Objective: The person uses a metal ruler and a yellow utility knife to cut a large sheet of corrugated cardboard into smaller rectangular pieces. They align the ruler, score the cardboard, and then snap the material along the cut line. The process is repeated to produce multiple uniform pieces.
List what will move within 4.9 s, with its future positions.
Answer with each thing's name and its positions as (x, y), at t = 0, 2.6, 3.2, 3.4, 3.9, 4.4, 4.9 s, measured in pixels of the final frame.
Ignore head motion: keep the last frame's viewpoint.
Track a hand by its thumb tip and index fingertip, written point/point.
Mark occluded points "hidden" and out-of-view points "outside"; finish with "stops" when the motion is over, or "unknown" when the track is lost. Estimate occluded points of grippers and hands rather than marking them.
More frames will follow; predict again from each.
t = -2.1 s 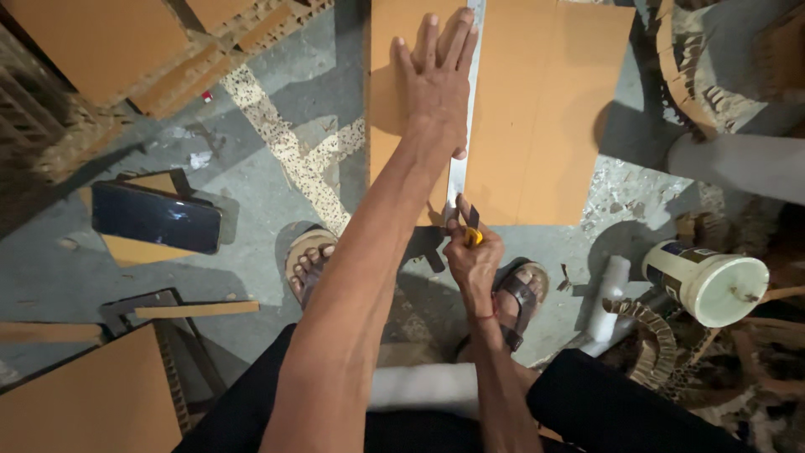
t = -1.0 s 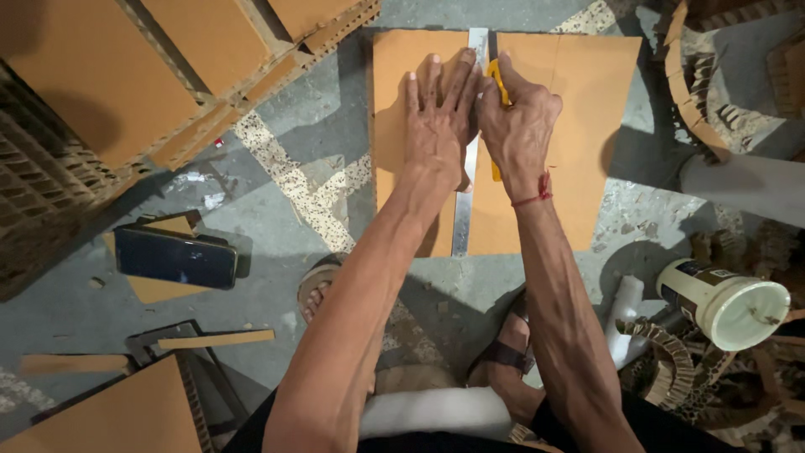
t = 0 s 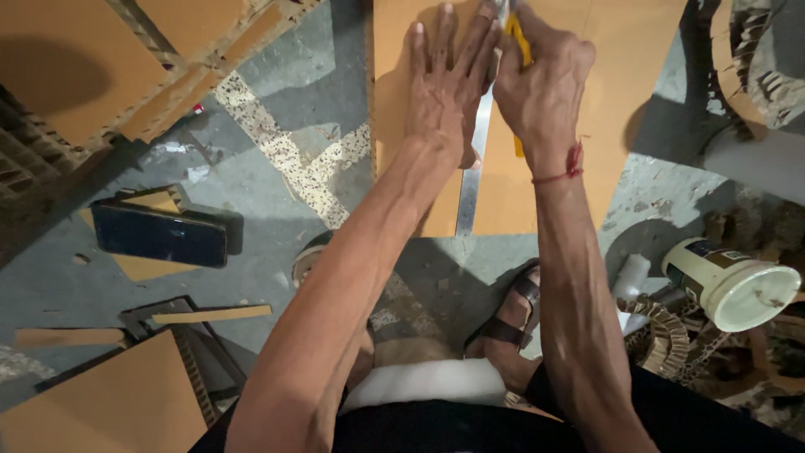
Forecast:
yellow utility knife: (519, 48) (498, 292) (561, 208) (594, 196) (520, 65) (510, 49) (518, 36)
metal ruler: (483, 116) hidden (597, 85) (601, 79) (591, 115) stops
right hand: (510, 39)/(515, 6) (487, 287)/(501, 270) (540, 195)/(550, 194) (568, 187)/(582, 185) (506, 77)/(530, 35) (500, 52)/(519, 12) (515, 44)/(523, 37)

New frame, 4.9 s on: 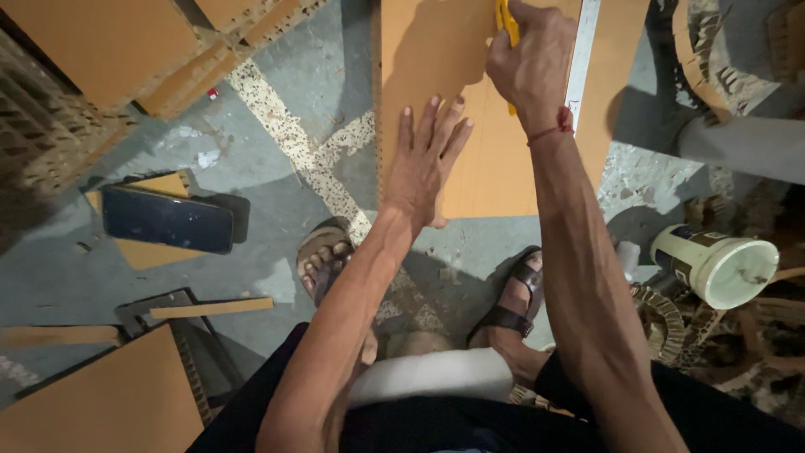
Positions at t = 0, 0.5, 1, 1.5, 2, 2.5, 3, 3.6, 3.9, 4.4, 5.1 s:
yellow utility knife: (508, 25) (493, 130) (482, 239) (469, 251) (483, 264) (492, 44) (491, 32) (483, 93) (470, 200) (455, 254) (571, 211)
metal ruler: (581, 63) (581, 63) (581, 63) (581, 63) (581, 63) (581, 63) (581, 63) (581, 63) (581, 63) (581, 63) (577, 97)
left hand: (436, 225)/(468, 120) (433, 225)/(465, 118) (426, 207)/(467, 114) (434, 229)/(468, 119) (436, 227)/(459, 118) (432, 226)/(458, 118) (432, 224)/(460, 115) (430, 224)/(461, 115) (430, 195)/(463, 112) (427, 226)/(461, 112) (480, 190)/(476, 80)
right hand: (505, 32)/(513, 26) (489, 135)/(492, 112) (477, 239)/(484, 217) (464, 249)/(476, 228) (478, 268)/(486, 242) (483, 48)/(500, 12) (483, 40)/(495, 4) (479, 93)/(485, 79) (467, 205)/(469, 182) (449, 259)/(460, 239) (549, 203)/(572, 198)

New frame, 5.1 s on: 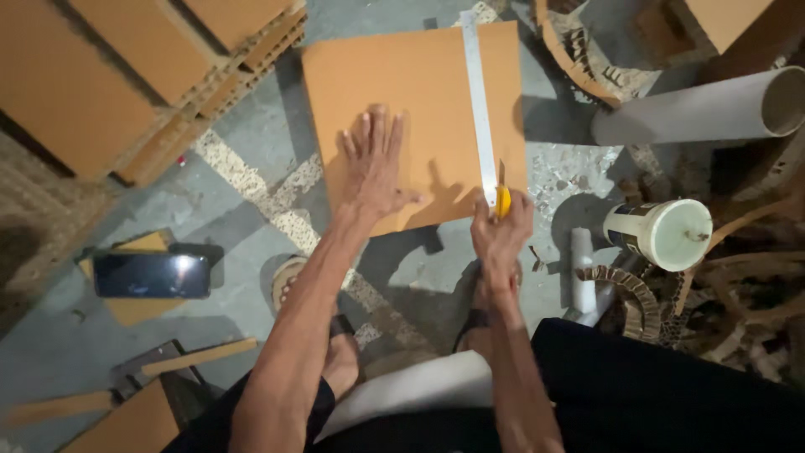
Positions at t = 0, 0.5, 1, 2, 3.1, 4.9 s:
yellow utility knife: (502, 204) (495, 226) (520, 237) (463, 237) (464, 237) (426, 99)
metal ruler: (479, 111) (477, 135) (490, 120) (444, 121) (437, 131) (411, 136)
large corrugated cardboard sheet: (420, 126) (417, 130) (429, 132) (439, 134) (434, 133) (392, 128)
left hand: (422, 202)/(394, 112) (430, 92)/(395, 29) (428, 38)/(390, 30) (397, 213)/(397, 220) (428, 208)/(407, 134) (404, 157)/(397, 113)
right hand: (482, 201)/(500, 193) (473, 221)/(487, 226) (499, 223)/(504, 223) (454, 210)/(452, 207) (445, 222)/(450, 215) (416, 77)/(423, 70)

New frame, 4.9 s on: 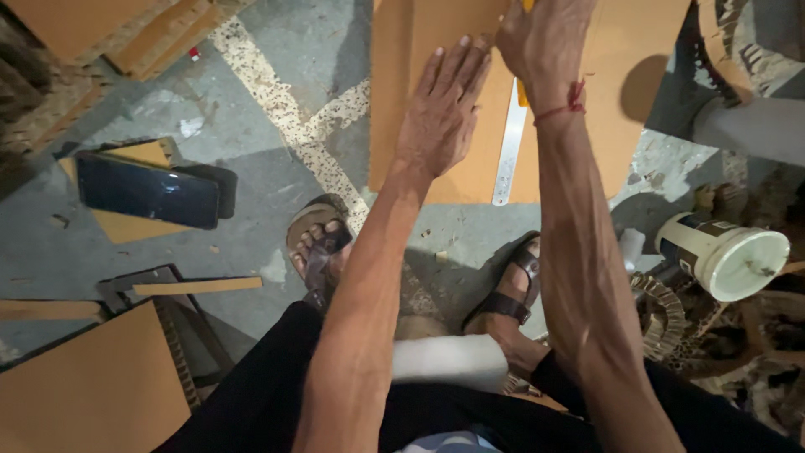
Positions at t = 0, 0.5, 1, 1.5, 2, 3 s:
yellow utility knife: (525, 38) (501, 114) (494, 172) (469, 228) (461, 262) (458, 255)
right hand: (522, 3)/outside (499, 117)/(503, 88) (490, 175)/(495, 148) (469, 223)/(474, 198) (455, 260)/(465, 238) (453, 252)/(471, 227)

